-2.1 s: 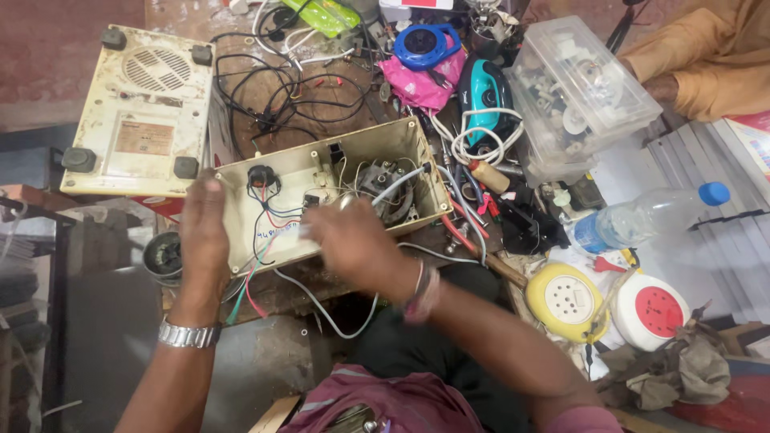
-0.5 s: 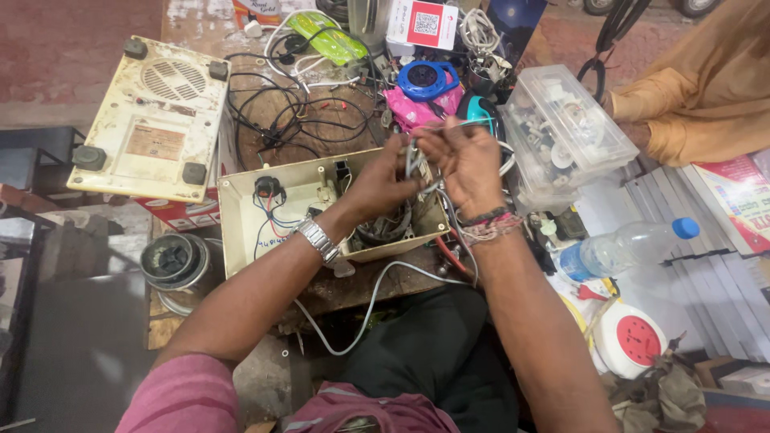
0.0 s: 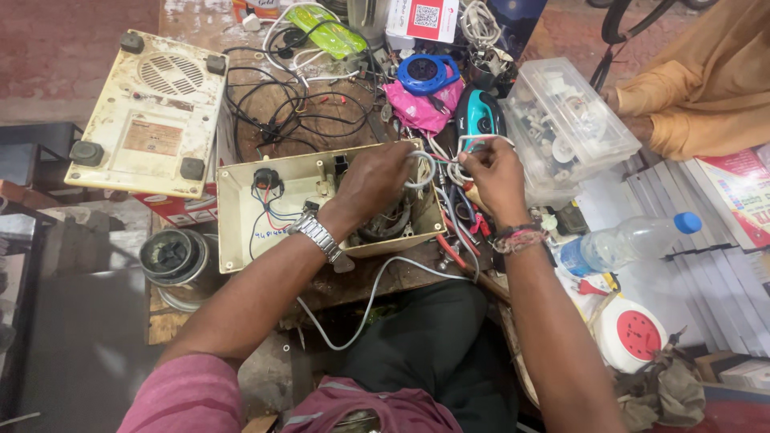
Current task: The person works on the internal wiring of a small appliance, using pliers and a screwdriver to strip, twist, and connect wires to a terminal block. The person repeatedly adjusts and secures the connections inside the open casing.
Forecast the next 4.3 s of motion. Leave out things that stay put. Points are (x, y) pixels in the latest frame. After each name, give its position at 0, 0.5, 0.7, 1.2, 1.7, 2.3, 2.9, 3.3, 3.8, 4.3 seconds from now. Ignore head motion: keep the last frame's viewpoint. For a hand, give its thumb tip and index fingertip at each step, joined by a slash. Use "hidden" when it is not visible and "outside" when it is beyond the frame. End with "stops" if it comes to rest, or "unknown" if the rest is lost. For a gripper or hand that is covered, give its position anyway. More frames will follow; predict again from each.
grey power cord: (421, 168) (411, 165) (410, 168) (434, 174) (396, 174) (378, 149) (396, 197) (404, 192) (428, 188) (424, 186)
left hand: (411, 162)/(410, 154) (407, 159)/(412, 139) (405, 160)/(411, 141) (429, 170)/(422, 154) (354, 101)/(367, 108) (309, 30)/(317, 48) (255, 132)/(237, 125) (376, 252)/(364, 251) (373, 247)/(361, 251) (436, 145)/(427, 116)
right hand: (464, 151)/(477, 144) (423, 172)/(419, 156) (425, 177)/(423, 164) (448, 136)/(435, 126) (381, 189)/(397, 141) (394, 171)/(398, 162) (438, 197)/(432, 186) (442, 195)/(441, 186) (467, 195)/(466, 185) (368, 260)/(373, 232)

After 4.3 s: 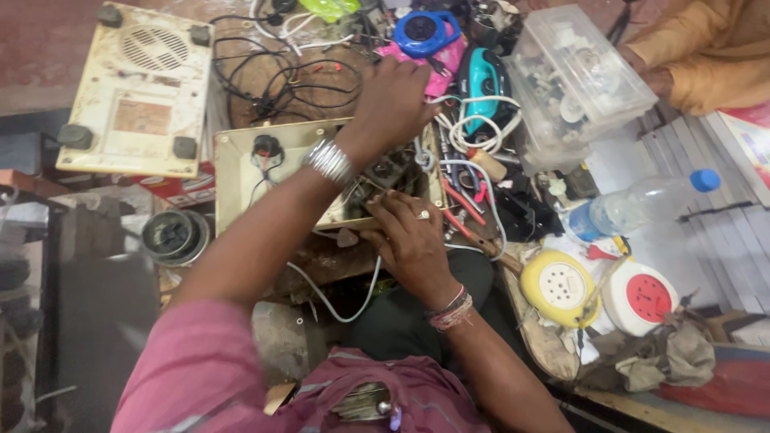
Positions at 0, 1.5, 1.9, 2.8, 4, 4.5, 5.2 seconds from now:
open cream appliance casing with motor: (331, 178) (349, 194) (354, 203) (347, 201) stops
grey power cord: (425, 154) (420, 127) (414, 132) (419, 125) (446, 147) (440, 137) (453, 129)
red-handled pliers: (463, 214) hidden hidden (450, 192) (454, 188) (453, 170) (472, 130)
left hand: (435, 110)/(425, 78) (329, 198)/(332, 185) (311, 110)/(314, 97) (349, 102)/(350, 84) (440, 149)/(438, 144) (439, 145)/(435, 136) (450, 101)/(448, 93)
right hand: (369, 233)/(372, 204) (432, 199)/(421, 193) (412, 194)/(413, 163) (447, 219)/(451, 194) (471, 225)/(450, 234) (439, 217)/(448, 198) (455, 184)/(468, 151)

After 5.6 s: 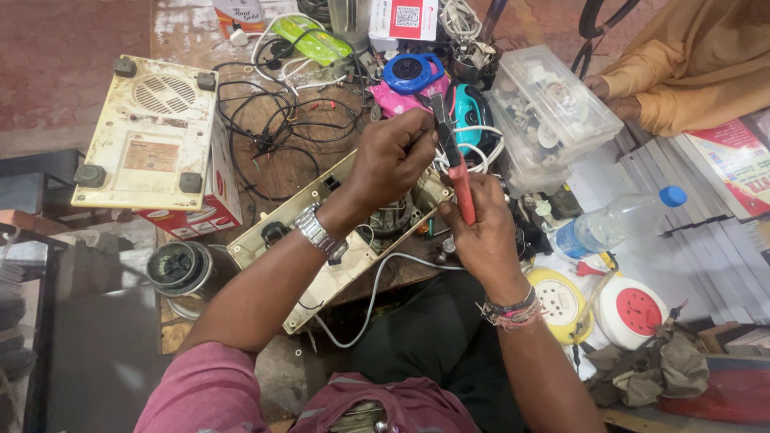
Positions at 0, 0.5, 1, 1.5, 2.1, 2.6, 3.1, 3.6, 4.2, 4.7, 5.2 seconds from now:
grey power cord: (438, 162) (425, 165) (431, 165) (426, 165) (426, 164) (403, 162) (405, 163) (407, 163) (411, 161) stops
red-handled pliers: (454, 160) (451, 184) (446, 162) (453, 178) (448, 148) (414, 148) (448, 136) (474, 162) (487, 173) (431, 161) (431, 141)
left hand: (434, 137)/(426, 138) (429, 135)/(423, 141) (425, 136)/(412, 140) (426, 125)/(419, 132) (423, 119)/(421, 110) (391, 121)/(386, 125) (340, 89)/(341, 92) (342, 117)/(327, 92) (327, 106)/(328, 92) (385, 115)/(393, 111) (396, 116)/(391, 103)
right hand: (441, 206)/(453, 178) (476, 207)/(446, 211) (441, 207)/(449, 180) (478, 204)/(451, 203) (437, 196)/(438, 178) (411, 185)/(426, 178) (464, 151)/(444, 157) (475, 182)/(459, 179) (483, 189)/(475, 179) (435, 189)/(413, 178) (426, 184)/(422, 182)

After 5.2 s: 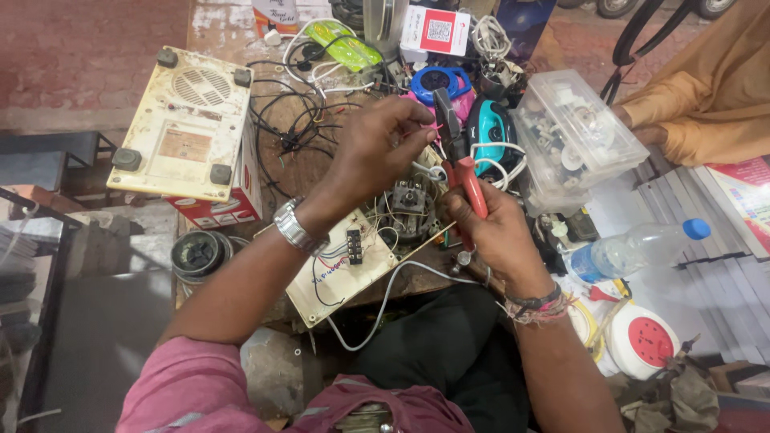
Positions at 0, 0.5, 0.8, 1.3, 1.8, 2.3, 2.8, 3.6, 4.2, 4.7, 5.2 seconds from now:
open cream appliance casing with motor: (365, 232) (365, 232) (365, 232) (365, 232) (365, 232) (365, 232) (365, 232) (365, 232) (366, 230) (379, 237) (405, 215)
grey power cord: (433, 172) (434, 171) (436, 172) (438, 172) (436, 173) (440, 173) (439, 173) (404, 142) stops
red-handled pliers: (460, 160) (454, 155) (450, 147) (483, 160) (501, 184) (466, 168) (477, 179) (481, 233) stops
left hand: (430, 134)/(426, 121) (429, 128)/(426, 134) (424, 125)/(421, 122) (445, 127)/(439, 127) (432, 135)/(428, 137) (443, 141)/(439, 144) (454, 136)/(449, 144) (262, 116)/(261, 119) (298, 217)/(297, 240) (320, 254)/(330, 245) (357, 252)/(360, 237)
right hand: (452, 202)/(447, 199) (447, 199)/(458, 166) (442, 191)/(455, 170) (470, 193)/(463, 193) (493, 207)/(483, 194) (451, 207)/(461, 188) (481, 205)/(465, 207) (468, 258)/(482, 235) (404, 269)/(441, 230) (422, 241)/(439, 204) (446, 210)/(449, 184)

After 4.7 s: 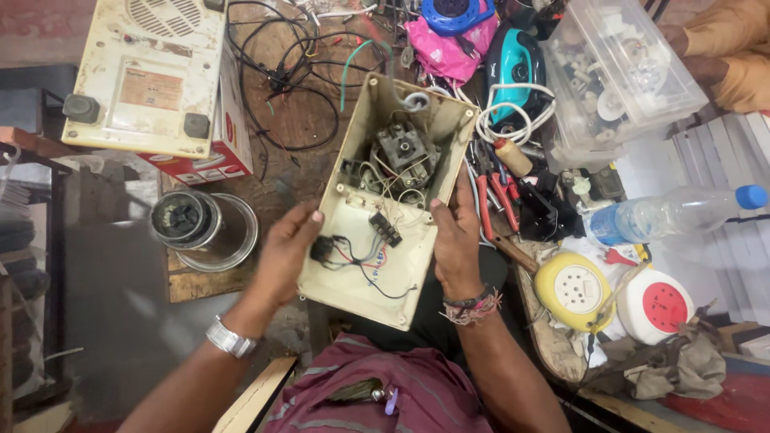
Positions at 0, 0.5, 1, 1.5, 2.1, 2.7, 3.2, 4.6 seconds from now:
open cream appliance casing with motor: (385, 202) (414, 175) (429, 180) (436, 196) (438, 205) stops
grey power cord: (415, 102) (415, 102) (415, 102) (415, 102) (415, 102) (427, 134) (424, 145) (432, 143)
left hand: (319, 217)/(330, 205) (360, 215)/(364, 197) (389, 235)/(388, 216) (381, 235)/(372, 216) (296, 174)/(312, 173) (380, 241)/(380, 249) (441, 333)/(437, 323) (421, 232)/(422, 226)
right hand: (433, 203)/(453, 161) (461, 167)/(465, 136) (485, 233)/(486, 217) (489, 238)/(500, 213) (433, 223)/(429, 220) (425, 255)/(422, 242) (425, 255)/(424, 245) (442, 268)/(444, 256)

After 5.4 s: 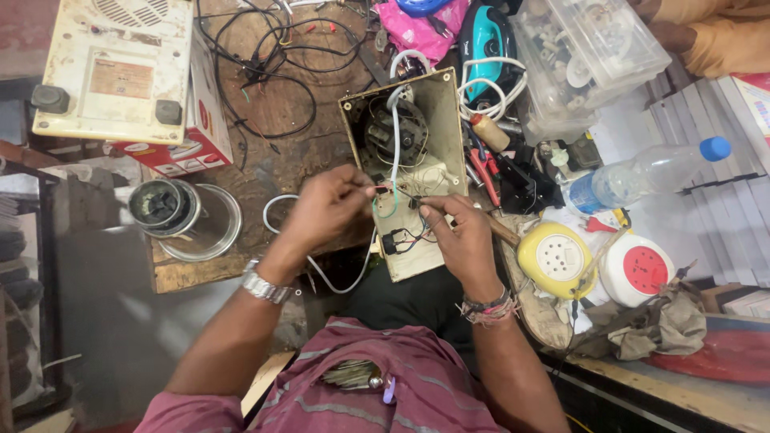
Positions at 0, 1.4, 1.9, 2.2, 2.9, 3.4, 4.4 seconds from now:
left hand: (369, 190)/(366, 193) (387, 232)/(398, 217) (392, 187)/(388, 182) (397, 187)/(397, 179) (397, 193)/(398, 189) (401, 194)/(394, 196) (397, 188)/(396, 189)
right hand: (426, 211)/(426, 203) (412, 234)/(410, 223) (418, 198)/(422, 172) (410, 193)/(410, 177) (413, 204)/(428, 179) (415, 196)/(422, 193) (417, 184)/(423, 194)

